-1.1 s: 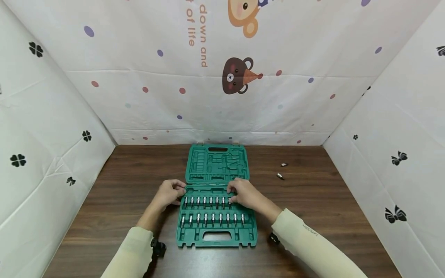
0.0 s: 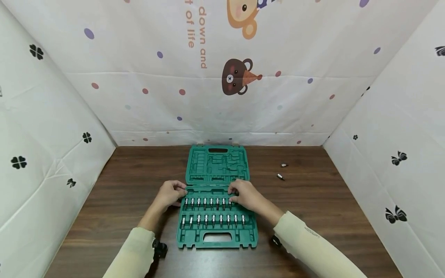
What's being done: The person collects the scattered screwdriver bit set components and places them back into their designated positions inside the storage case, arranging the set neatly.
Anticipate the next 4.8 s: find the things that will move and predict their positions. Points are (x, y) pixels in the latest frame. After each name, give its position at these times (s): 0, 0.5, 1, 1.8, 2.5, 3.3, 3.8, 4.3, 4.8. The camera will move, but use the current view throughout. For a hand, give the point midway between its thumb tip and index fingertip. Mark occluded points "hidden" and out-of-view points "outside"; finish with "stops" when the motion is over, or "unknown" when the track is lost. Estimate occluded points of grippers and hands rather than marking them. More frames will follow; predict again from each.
silver socket bit: (280, 177) (280, 177) (280, 177) (280, 177) (280, 176) (280, 177) (278, 178) (271, 179) (262, 181)
right hand: (230, 199) (244, 193) (263, 185) (283, 177) (281, 178) (280, 178) (279, 179) (272, 180) (262, 184)

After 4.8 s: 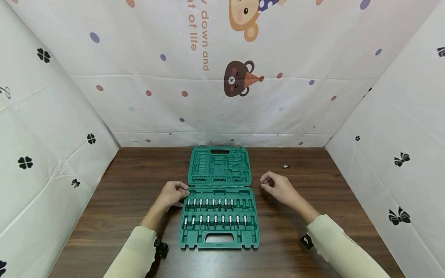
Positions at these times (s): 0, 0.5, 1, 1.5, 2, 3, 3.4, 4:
silver socket bit: (264, 182) (253, 188) (244, 195) (239, 200) stops
right hand: (263, 185) (254, 190) (244, 198) (240, 203) (237, 203) (237, 200) (245, 195) (266, 183)

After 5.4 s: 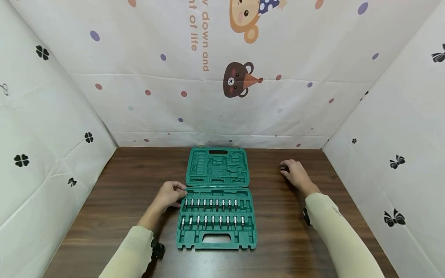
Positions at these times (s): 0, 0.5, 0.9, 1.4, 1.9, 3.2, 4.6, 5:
silver socket bit: (284, 167) (282, 168) (282, 169) (277, 171) (269, 175) (244, 199) (242, 204) (242, 204)
right hand: (284, 169) (284, 170) (284, 172) (279, 172) (270, 176) (245, 202) (241, 201) (240, 200)

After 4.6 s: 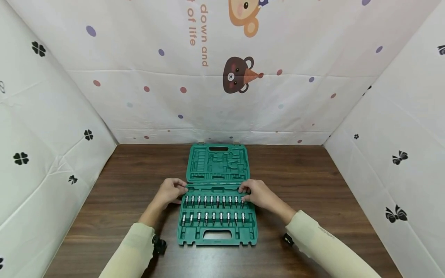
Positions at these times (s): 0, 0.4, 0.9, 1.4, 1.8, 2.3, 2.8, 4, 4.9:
green plastic tool case: (218, 193) (218, 193) (218, 193) (218, 193) (218, 193) (218, 194) (218, 194) (223, 183) (229, 174)
left hand: (187, 190) (187, 190) (187, 190) (183, 175) (184, 161) (189, 160) (190, 160) (192, 150) (197, 147)
right hand: (242, 198) (241, 197) (241, 197) (252, 175) (253, 161) (247, 161) (248, 159) (257, 150) (265, 147)

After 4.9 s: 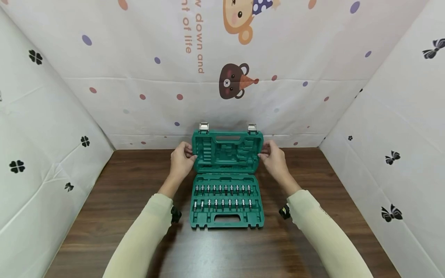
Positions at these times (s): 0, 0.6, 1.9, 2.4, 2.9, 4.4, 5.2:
green plastic tool case: (227, 178) (230, 178) (231, 185) (230, 188) (231, 189) (227, 186) (227, 186)
left hand: (194, 153) (196, 157) (194, 168) (192, 169) (193, 175) (196, 190) (198, 199)
right hand: (262, 150) (266, 154) (271, 167) (271, 171) (273, 176) (263, 191) (259, 198)

